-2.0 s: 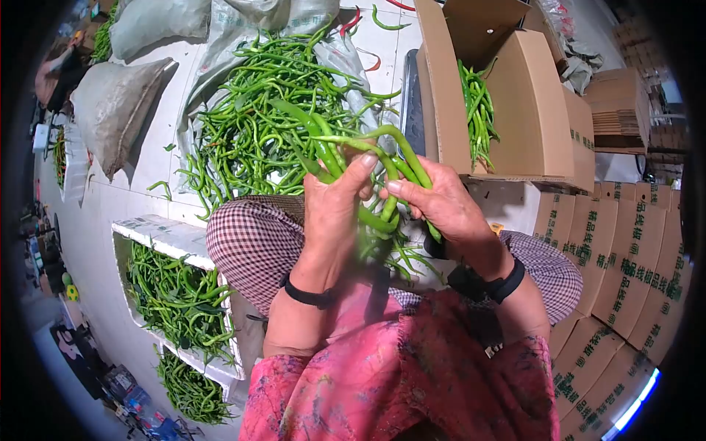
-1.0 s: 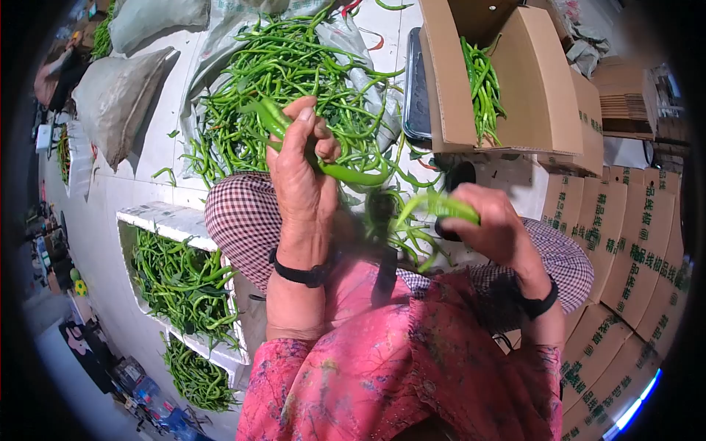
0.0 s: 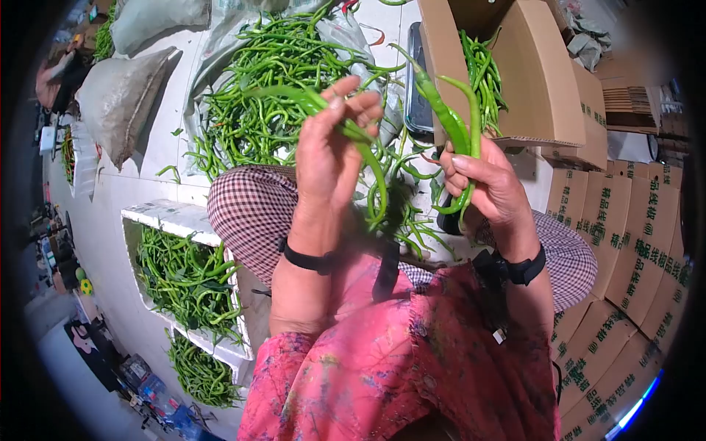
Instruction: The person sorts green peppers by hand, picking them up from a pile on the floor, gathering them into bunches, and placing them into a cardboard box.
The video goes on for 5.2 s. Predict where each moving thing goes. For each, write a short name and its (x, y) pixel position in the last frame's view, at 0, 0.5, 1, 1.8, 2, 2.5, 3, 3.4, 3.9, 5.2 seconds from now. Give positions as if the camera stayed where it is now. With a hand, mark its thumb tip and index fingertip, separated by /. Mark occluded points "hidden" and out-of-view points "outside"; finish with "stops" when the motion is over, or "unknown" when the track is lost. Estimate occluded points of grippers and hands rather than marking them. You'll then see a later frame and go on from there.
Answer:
bunch of green peppers: (461, 138) (447, 101) (480, 90) (400, 145) (399, 143) (502, 82) (495, 83) hidden hidden hidden
handful of green peppers: (336, 121) (417, 116) (404, 147) (366, 151) hidden hidden hidden hidden hidden hidden
left hand: (338, 100)/(355, 83) (437, 164)/(439, 150) (410, 139)/(422, 123) (324, 103)/(339, 89) (322, 95)/(341, 84) (321, 116)/(339, 89) (235, 123)/(244, 112) (290, 146)/(290, 144) (292, 113)/(302, 89) (308, 152)/(300, 133)
right hand: (459, 158)/(449, 145) (426, 116)/(428, 99) (475, 73)/(465, 65) (388, 172)/(377, 130) (390, 161)/(374, 127) (521, 114)/(474, 70) (530, 88)/(534, 75) (413, 185)/(405, 177) (366, 146)/(377, 138) (352, 156)/(363, 147)

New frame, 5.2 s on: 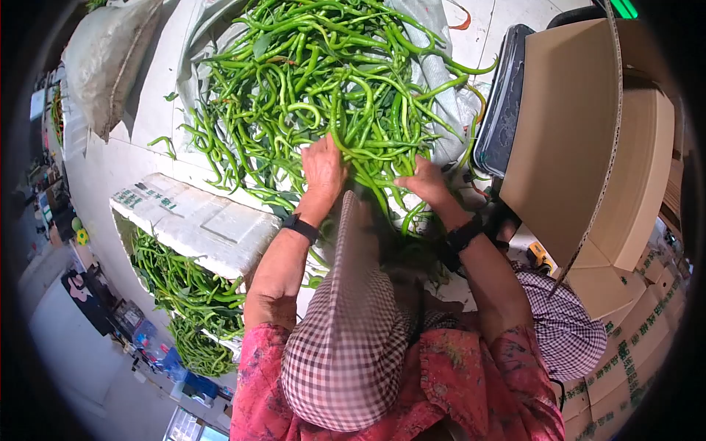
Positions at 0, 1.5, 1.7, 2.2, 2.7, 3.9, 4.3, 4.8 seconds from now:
large bunch of green peppers: (351, 149) (353, 160) (369, 163) (307, 138) (172, 92) (163, 169) (179, 155) (172, 177)
left hand: (343, 161)/(335, 136) (348, 144)/(341, 127) (340, 147)/(343, 131) (331, 135)/(294, 105) (193, 84)/(153, 71) (186, 186)/(164, 159) (191, 168)/(176, 150) (200, 199)/(174, 168)
right hand: (398, 176)/(413, 164) (375, 212)/(366, 158) (412, 265)/(403, 230) (649, 349)/(653, 324) (640, 328)/(639, 316) (539, 233)/(539, 218) stops

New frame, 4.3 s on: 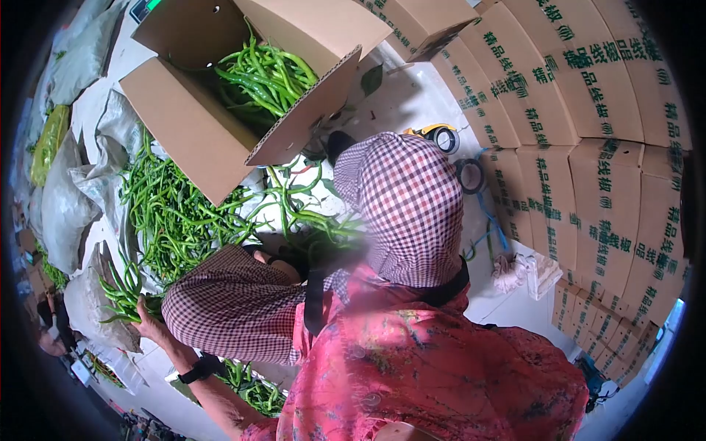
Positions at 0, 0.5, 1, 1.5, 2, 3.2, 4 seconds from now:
large bunch of green peppers: (132, 298) (127, 301) (134, 307) (126, 302) (74, 334) (147, 301) (165, 308)
left hand: (137, 298)/(133, 299) (136, 301)/(130, 301) (140, 304)/(134, 306) (132, 305)/(129, 302) (72, 346)/(60, 315) (145, 310)/(143, 281) (170, 318)/(172, 290)
right hand: (320, 144)/(320, 135) (315, 145)/(315, 135) (323, 160)/(323, 149) (401, 242)/(402, 233) (470, 170)/(462, 157) (229, 236)/(221, 234) (187, 303)/(182, 292)

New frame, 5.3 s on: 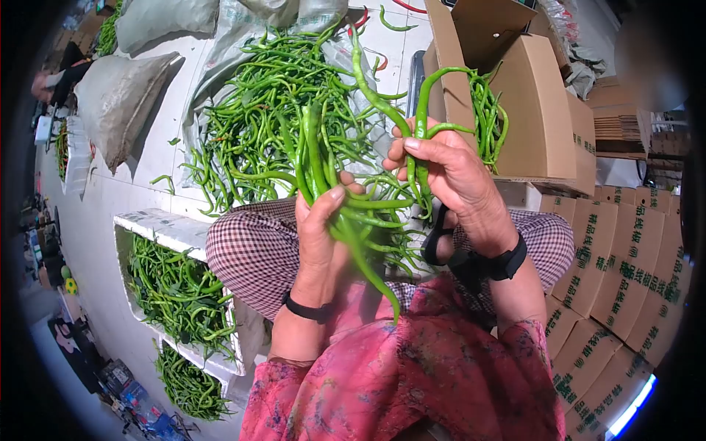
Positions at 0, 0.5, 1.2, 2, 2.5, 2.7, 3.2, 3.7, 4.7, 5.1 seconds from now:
large bunch of green peppers: (322, 182) (323, 184) (313, 183) (337, 175) (348, 174) (351, 170) (332, 172) (318, 185) (328, 179) (343, 178)
small bunch of green peppers: (417, 132) (473, 124) hidden hidden hidden hidden hidden hidden hidden hidden
curved green pepper: hidden hidden hidden (382, 166) (390, 160) (391, 171) (401, 164) (408, 217) (455, 220) (488, 203)
left hand: (338, 190)/(339, 173) (337, 190)/(332, 171) (325, 192)/(325, 161) (370, 188)/(352, 161) (381, 195)/(357, 159) (381, 197)/(359, 168) (355, 185)/(345, 174) (337, 186)/(331, 174) (345, 185)/(345, 177) (360, 200)/(358, 175)
right hand: (413, 140)/(395, 136) (468, 133)/(450, 124) (520, 115)/(527, 102) (374, 143)/(366, 150) (357, 181)/(363, 169) (366, 189)/(366, 173) (394, 175)/(389, 162) (412, 231)/(415, 224) (447, 175)/(418, 181) (492, 149)/(456, 152)

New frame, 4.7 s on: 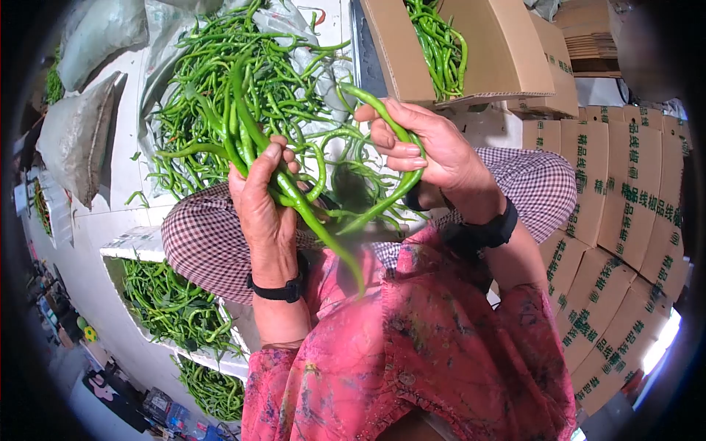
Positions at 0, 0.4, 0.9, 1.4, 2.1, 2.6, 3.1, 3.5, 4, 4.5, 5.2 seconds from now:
large bunch of green peppers: (252, 143) (264, 137) (272, 147) (257, 146) (234, 143) (251, 144) (293, 130) (315, 128) (333, 127) (316, 131) (326, 124)
curved green pepper: (413, 154) (437, 120) hidden hidden hidden hidden hidden hidden hidden hidden hidden
long green pepper: hidden hidden (282, 138) (355, 132) (385, 186) hidden hidden hidden hidden hidden hidden
bent light green pepper: hidden hidden hidden hidden hidden (215, 139) (256, 107) (279, 106) (300, 98) (274, 128) (290, 134)
left hand: (269, 144)/(271, 136) (287, 156)/(284, 129) (282, 170)/(294, 131) (281, 155)/(279, 137) (263, 142)/(254, 127) (262, 141)/(272, 121) (309, 156)/(305, 110) (331, 160)/(304, 121) (286, 147)/(280, 126) (298, 139)/(295, 122) (311, 144)/(309, 124)
right hand: (390, 103)/(357, 119) (422, 50)/(377, 66) (413, 52)/(407, 42) (343, 111)/(363, 114) (409, 173)/(424, 171) (338, 165)/(333, 161) (300, 155)/(304, 128) (306, 139)/(295, 128) (339, 119)/(316, 115) (326, 161)/(303, 134) (323, 159)/(300, 125)

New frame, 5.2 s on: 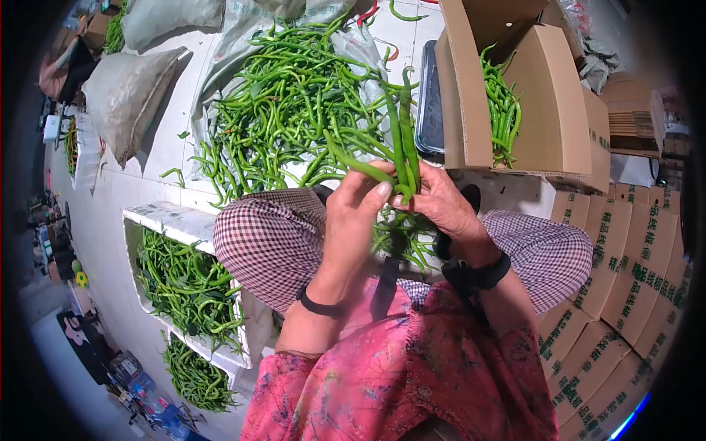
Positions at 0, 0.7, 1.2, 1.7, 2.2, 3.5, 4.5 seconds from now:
large bunch of green peppers: (404, 171) (427, 169) (426, 165) (452, 150) (426, 159) (422, 178) (588, 139)
bent light green pepper: (370, 171) (414, 143) (396, 159) (385, 165) (389, 161) (342, 175) (440, 217)
left hand: (389, 187)/(388, 167) (396, 210)/(391, 198) (413, 194)/(402, 159) (394, 190)/(390, 164) (409, 187)/(401, 160) (372, 192)/(360, 173) (423, 231)/(414, 197)
right hand: (394, 201)/(379, 165) (418, 168)/(413, 156) (412, 180)/(404, 164) (423, 176)/(420, 169) (416, 160)/(403, 151) (430, 129)/(402, 130) (591, 98)/(566, 76)

